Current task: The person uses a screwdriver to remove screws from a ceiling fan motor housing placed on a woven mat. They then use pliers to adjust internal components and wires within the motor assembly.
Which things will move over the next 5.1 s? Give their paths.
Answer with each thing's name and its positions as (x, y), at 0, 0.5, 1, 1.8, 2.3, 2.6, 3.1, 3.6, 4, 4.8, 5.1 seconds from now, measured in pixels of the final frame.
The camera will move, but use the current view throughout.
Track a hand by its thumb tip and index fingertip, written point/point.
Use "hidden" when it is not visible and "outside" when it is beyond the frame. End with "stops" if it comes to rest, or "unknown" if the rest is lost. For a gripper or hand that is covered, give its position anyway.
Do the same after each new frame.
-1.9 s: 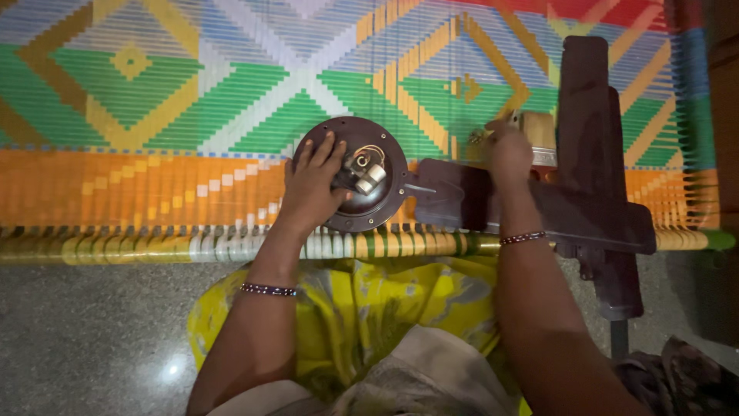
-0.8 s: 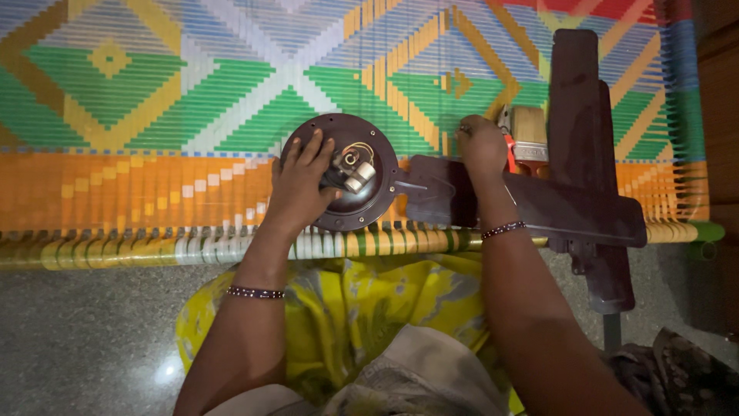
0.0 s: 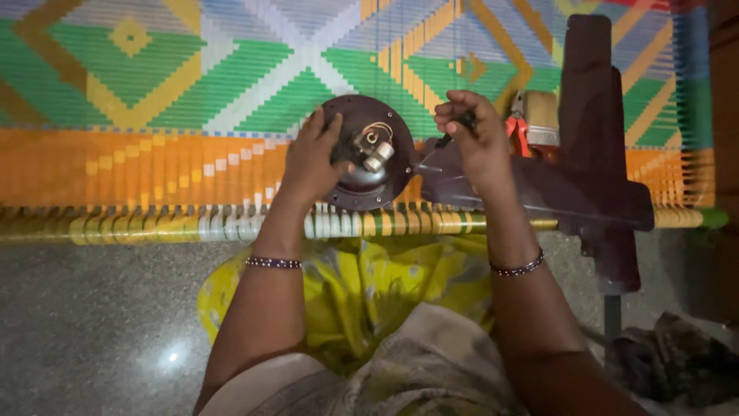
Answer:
black-handled screwdriver: (448, 136) (438, 142) (442, 148) (437, 144) stops
left hand: (352, 169)/(340, 112) (343, 169)/(327, 114) stops
right hand: (448, 124)/(452, 94) (440, 132)/(446, 109) (437, 138)/(462, 129) (430, 138)/(454, 122) (434, 151)/(426, 133) (434, 148)/(434, 129) (434, 138)/(436, 121) (443, 131)/(446, 117) (446, 128)/(448, 104) (442, 123)/(449, 112) (443, 127)/(448, 120)

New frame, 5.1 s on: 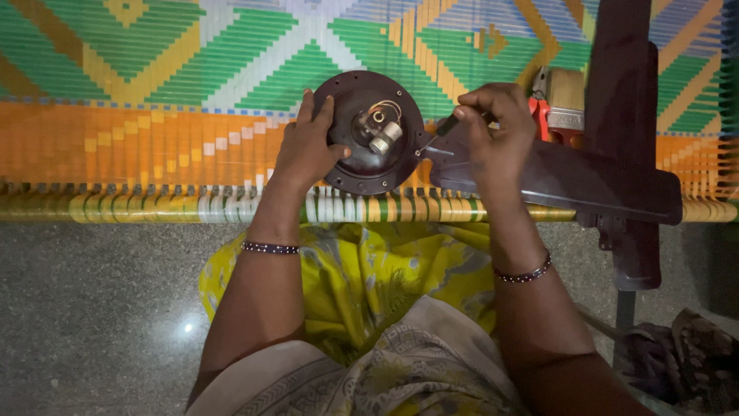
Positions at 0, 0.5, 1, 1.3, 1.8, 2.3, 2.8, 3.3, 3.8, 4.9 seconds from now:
right hand: (458, 110)/(464, 102) (456, 109)/(463, 100) (475, 110)/(470, 93) (464, 113)/(459, 96) (475, 112)/(457, 98) (468, 105)/(469, 82) (441, 108)/(446, 88) (454, 105)/(452, 82) (454, 105)/(457, 88) (455, 109)/(459, 90)

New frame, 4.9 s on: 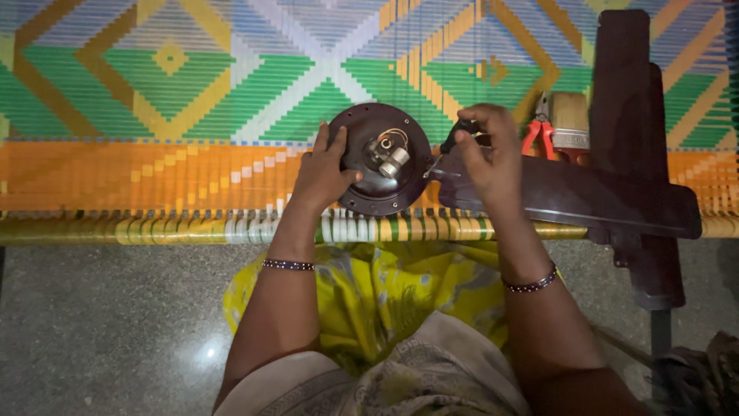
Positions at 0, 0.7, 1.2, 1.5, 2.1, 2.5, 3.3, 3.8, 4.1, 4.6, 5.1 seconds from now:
black-handled screwdriver: (450, 142) (454, 144) (457, 147) (454, 149) (452, 146) (452, 147) (454, 143) (456, 144) (496, 148) (488, 186) (483, 214)
right hand: (461, 137)/(464, 119) (475, 133)/(469, 116) (488, 133)/(473, 123) (463, 136)/(465, 125) (460, 132)/(463, 125) (459, 133)/(466, 125) (469, 130)/(475, 109) (469, 129)/(476, 114) (515, 115)/(508, 107) (420, 176)/(432, 165) (432, 178)/(426, 170)

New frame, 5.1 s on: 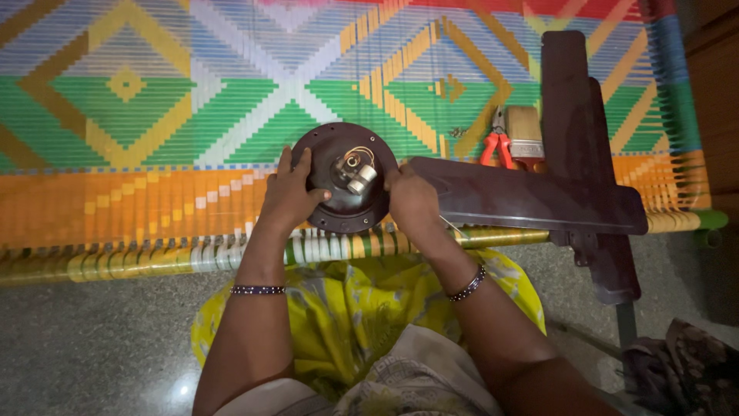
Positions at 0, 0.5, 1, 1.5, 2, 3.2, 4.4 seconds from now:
black-handled screwdriver: (448, 223) hidden hidden hidden hidden (521, 169) (524, 177)
right hand: (398, 191)/(391, 183) (431, 161)/(433, 150) (476, 136)/(484, 131) (475, 125)/(477, 118) (464, 127)/(465, 122) (469, 131)/(469, 127) (473, 128)/(471, 122)

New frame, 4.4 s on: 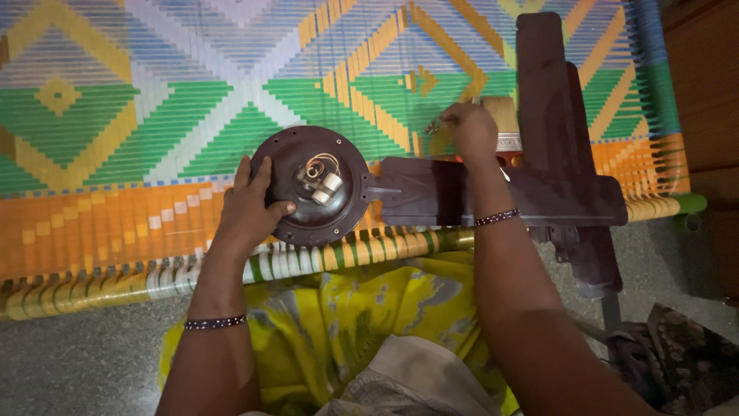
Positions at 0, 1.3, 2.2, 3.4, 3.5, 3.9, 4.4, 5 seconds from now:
round dark brown fan motor housing: (309, 185) (308, 187) (317, 180) (307, 185) (306, 185) (310, 191) (310, 189) (300, 201)
black-handled screwdriver: (502, 172) (469, 208) (495, 257) (621, 270) (581, 257) (427, 212) (425, 192) (423, 164)
dark brown fan blade: (502, 195) (505, 200) (531, 184) (579, 144) (570, 136) (563, 130) stops
left hand: (294, 209)/(267, 159) (292, 212)/(264, 160) (301, 198)/(274, 149) (249, 177)/(244, 171) (249, 180)/(242, 175) (264, 202)/(253, 202) (286, 229)/(267, 230) (295, 209)/(266, 168)
right hand: (447, 121)/(444, 115) (381, 192)/(380, 169) (427, 225)/(428, 205) (547, 233)/(546, 212) (513, 212)/(506, 191) (373, 211)/(365, 188) (387, 185)/(375, 160) (414, 146)/(441, 147)

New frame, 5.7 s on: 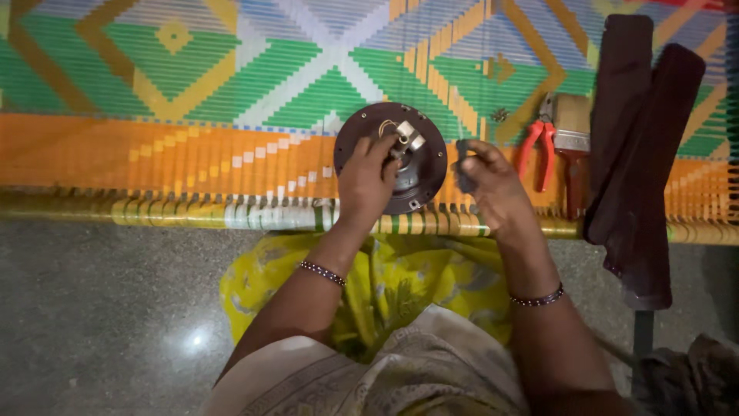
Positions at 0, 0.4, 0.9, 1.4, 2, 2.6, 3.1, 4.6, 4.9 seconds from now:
black-handled screwdriver: (465, 169) (442, 185) (433, 191) (434, 190) (434, 188) (436, 186) (434, 183) (437, 179) (443, 174)
right hand: (467, 161)/(467, 145) (447, 200)/(432, 190) (440, 203)/(428, 200) (440, 202)/(428, 199) (440, 201)/(429, 197) (434, 191)/(421, 185) (433, 192)/(433, 175) (436, 190)/(444, 177) (453, 179)/(448, 180)

